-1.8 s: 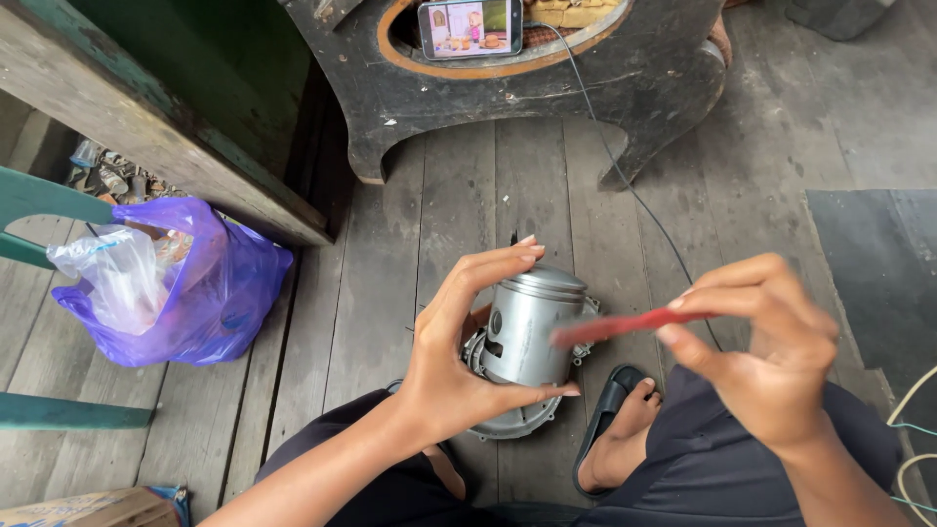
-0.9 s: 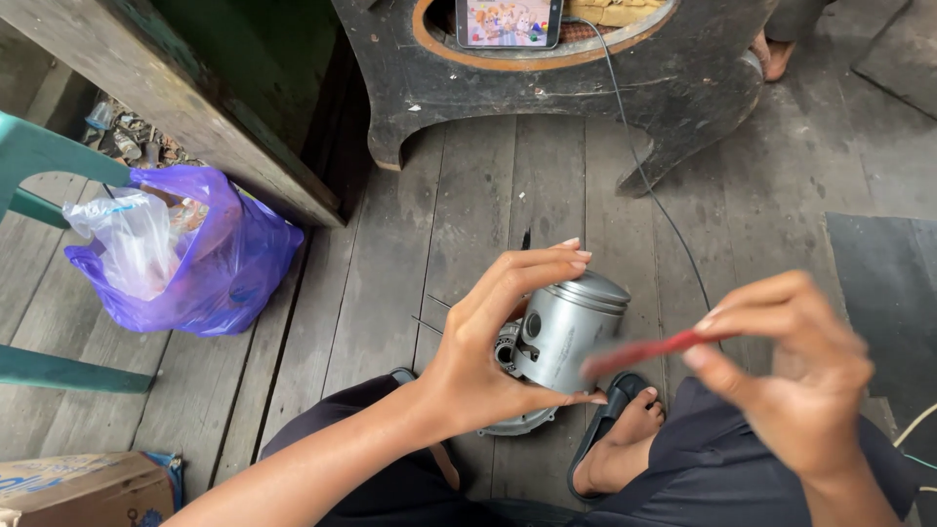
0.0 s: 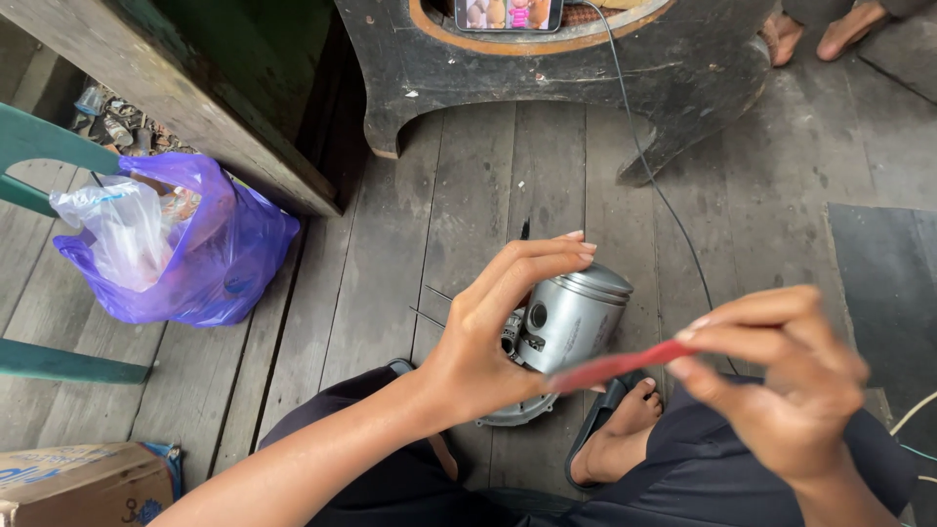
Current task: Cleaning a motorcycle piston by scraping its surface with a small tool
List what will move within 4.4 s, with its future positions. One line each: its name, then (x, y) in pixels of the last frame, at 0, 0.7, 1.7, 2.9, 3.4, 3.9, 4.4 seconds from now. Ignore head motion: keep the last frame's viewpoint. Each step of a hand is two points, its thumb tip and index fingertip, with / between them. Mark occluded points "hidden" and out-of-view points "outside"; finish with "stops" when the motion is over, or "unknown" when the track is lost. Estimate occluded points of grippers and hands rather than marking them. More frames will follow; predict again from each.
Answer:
small red-handled brush: (635, 362) (622, 367) (667, 327) (669, 323) (617, 371) (651, 336) (671, 314)
left hand: (600, 377)/(587, 265) (600, 366)/(586, 264) (594, 385)/(590, 267) (584, 378)/(587, 262) (592, 370)/(583, 259) (579, 371)/(586, 261) (584, 368)/(583, 258)
right hand: (673, 365)/(696, 342) (651, 378)/(669, 349) (693, 336)/(727, 317) (693, 335)/(727, 316) (642, 383)/(656, 353) (676, 344)/(702, 323) (684, 324)/(715, 303)

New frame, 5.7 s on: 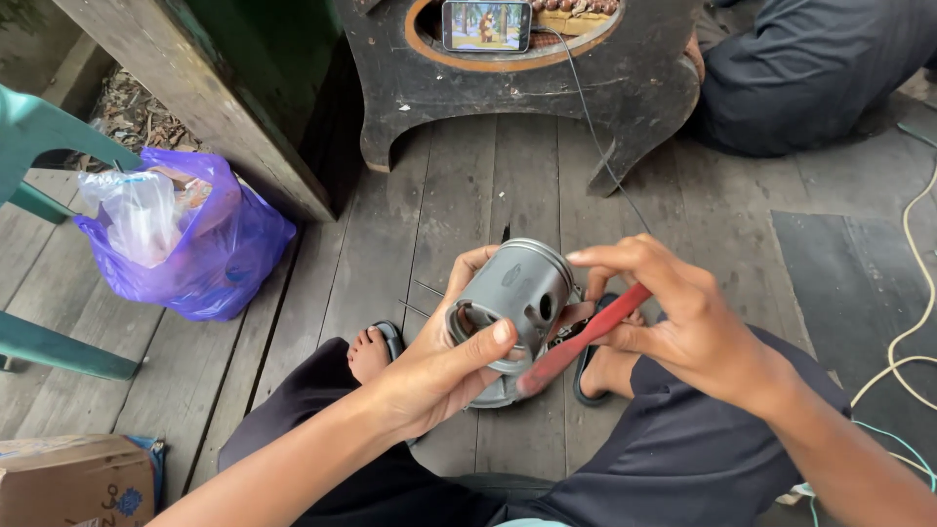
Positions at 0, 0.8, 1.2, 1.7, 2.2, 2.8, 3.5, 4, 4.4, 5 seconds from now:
silver motorcycle piston: (511, 303) (490, 274) (502, 287) (518, 264) (519, 275) (526, 272) (528, 274) (525, 270) stops
small red-handled brush: (589, 334) (563, 304) (549, 325) (630, 295) (605, 293) (634, 252) (636, 264) (612, 297) (604, 315) (633, 260)
left hand: (506, 332)/(518, 254) (538, 337)/(490, 216) (515, 330)/(509, 228) (557, 321)/(530, 201) (550, 322)/(529, 220) (536, 317)/(535, 212) (533, 317)/(536, 215) (541, 304)/(533, 211) (537, 304)/(528, 209) (527, 311)/(526, 208)
right hand: (589, 345)/(579, 260) (589, 306)/(589, 285) (577, 300)/(569, 292) (653, 286)/(659, 275) (599, 317)/(621, 278) (657, 252)/(659, 239) (655, 260)/(658, 248) (637, 289)/(635, 279) (632, 300)/(627, 288) (659, 264)/(659, 246)

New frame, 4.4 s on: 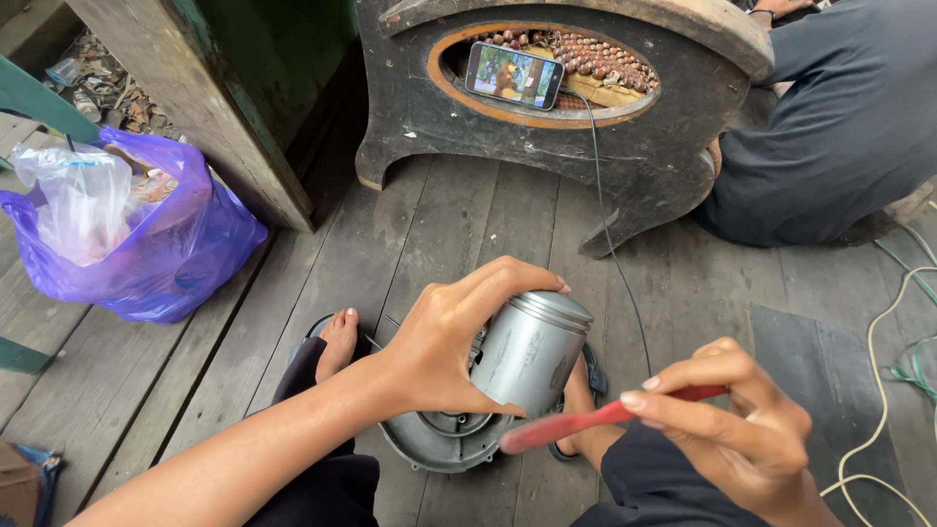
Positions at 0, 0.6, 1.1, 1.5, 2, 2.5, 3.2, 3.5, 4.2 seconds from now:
silver motorcycle piston: (531, 353) (527, 349) (526, 348) (527, 348) (528, 348) (526, 348) (520, 352) (514, 354) (548, 401)
small red-handled brush: (608, 416) (649, 357) (615, 389) (607, 404) (622, 386) (636, 372) (640, 350) (596, 393) (611, 487)
left hand: (538, 393)/(553, 288) (525, 398)/(550, 285) (543, 398)/(547, 283) (530, 389)/(550, 285) (546, 390)/(550, 285) (526, 395)/(549, 284) (539, 406)/(547, 287) (512, 394)/(540, 292) (542, 415)/(576, 330)
right hand: (640, 404)/(641, 394) (676, 368)/(683, 351) (641, 400)/(642, 383) (633, 409)/(628, 389) (647, 393)/(650, 376) (661, 383)/(662, 364) (668, 361)/(667, 342) (630, 378)/(624, 374) (650, 473)/(661, 435)

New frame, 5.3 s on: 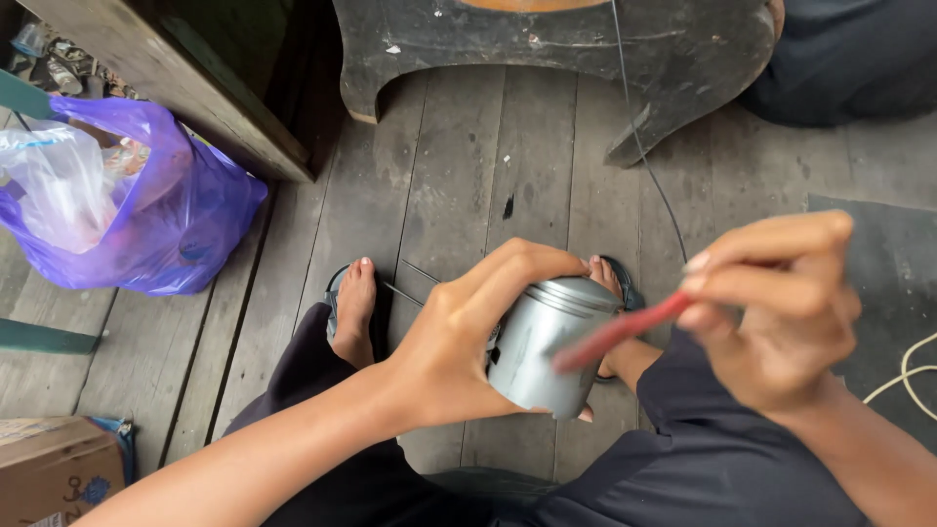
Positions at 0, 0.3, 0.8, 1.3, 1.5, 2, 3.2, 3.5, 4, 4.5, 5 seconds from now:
silver motorcycle piston: (553, 347) (567, 347) (567, 342) (565, 327) stops
small red-handled brush: (641, 321) (589, 412) (669, 304) (673, 302) (647, 330) (689, 280) (690, 298) (693, 300) (661, 333) (646, 354) (691, 303)
left hand: (589, 395)/(585, 277) (583, 374)/(595, 278) (588, 412)/(585, 267) (580, 394)/(583, 263) (579, 380)/(573, 254) (584, 381)/(575, 248) (577, 377)/(582, 249) (571, 374)/(585, 252) (571, 380)/(582, 251) (563, 381)/(587, 256) (573, 377)/(587, 251)
right hand: (676, 309)/(701, 286) (595, 401)/(616, 366) (661, 298)/(717, 230) (665, 307)/(726, 231) (637, 339)/(692, 256) (688, 282)/(736, 210) (680, 306)/(731, 234) (682, 309)/(729, 240) (653, 346)/(689, 276) (636, 362)/(675, 299) (677, 312)/(724, 258)

